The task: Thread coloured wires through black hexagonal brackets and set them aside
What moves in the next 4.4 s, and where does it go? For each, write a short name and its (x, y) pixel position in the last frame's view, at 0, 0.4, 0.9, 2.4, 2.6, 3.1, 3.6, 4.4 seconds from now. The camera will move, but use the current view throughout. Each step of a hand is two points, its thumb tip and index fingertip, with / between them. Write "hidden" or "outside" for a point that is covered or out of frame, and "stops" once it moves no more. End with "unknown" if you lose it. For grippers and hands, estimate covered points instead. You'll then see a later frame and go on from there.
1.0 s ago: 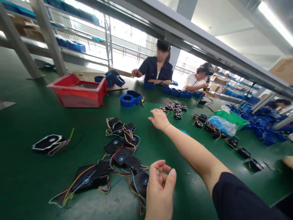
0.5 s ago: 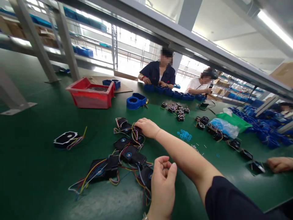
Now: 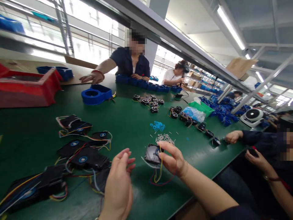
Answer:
black hexagonal bracket with coloured wires: (153, 155) (160, 178) (157, 174) (150, 166) (150, 165) (152, 166) (153, 168) (158, 174)
small white pin: hidden (170, 154) hidden (166, 156) (165, 157) (162, 162) hidden hidden
left hand: (129, 153)/(130, 150) (166, 177)/(164, 159) (167, 169)/(158, 159) (157, 163)/(153, 159) (155, 161)/(152, 159) (155, 163)/(152, 161) (156, 162)/(153, 160) (163, 167)/(155, 165)
right hand: (161, 157)/(158, 159) (171, 178)/(168, 173) (167, 159)/(163, 155) (167, 156)/(166, 154) (165, 158)/(164, 159) (162, 164)/(163, 165) (162, 170)/(164, 168) (163, 150)/(164, 153)

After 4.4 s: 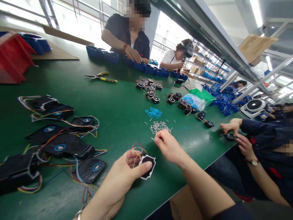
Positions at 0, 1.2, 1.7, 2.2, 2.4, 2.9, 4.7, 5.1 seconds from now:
black hexagonal bracket with coloured wires: (146, 166) (145, 158) (146, 165) (149, 171) (150, 171) (148, 168) hidden hidden
black hexagonal bracket with coloured wires: (83, 124) (83, 124) (83, 124) (83, 124) (83, 124) (83, 124) (83, 124) (86, 129)
left hand: (152, 161)/(143, 157) (148, 157)/(139, 145) (152, 161)/(142, 149) (154, 167)/(144, 151) (155, 166)/(144, 151) (153, 163)/(143, 148) unknown
right hand: (155, 140)/(156, 143) (156, 150)/(156, 151) (162, 137)/(161, 139) (154, 153)/(155, 154) (154, 155)/(157, 156) (164, 153)/(160, 148) (102, 91)/(102, 88) (76, 136)/(79, 124)

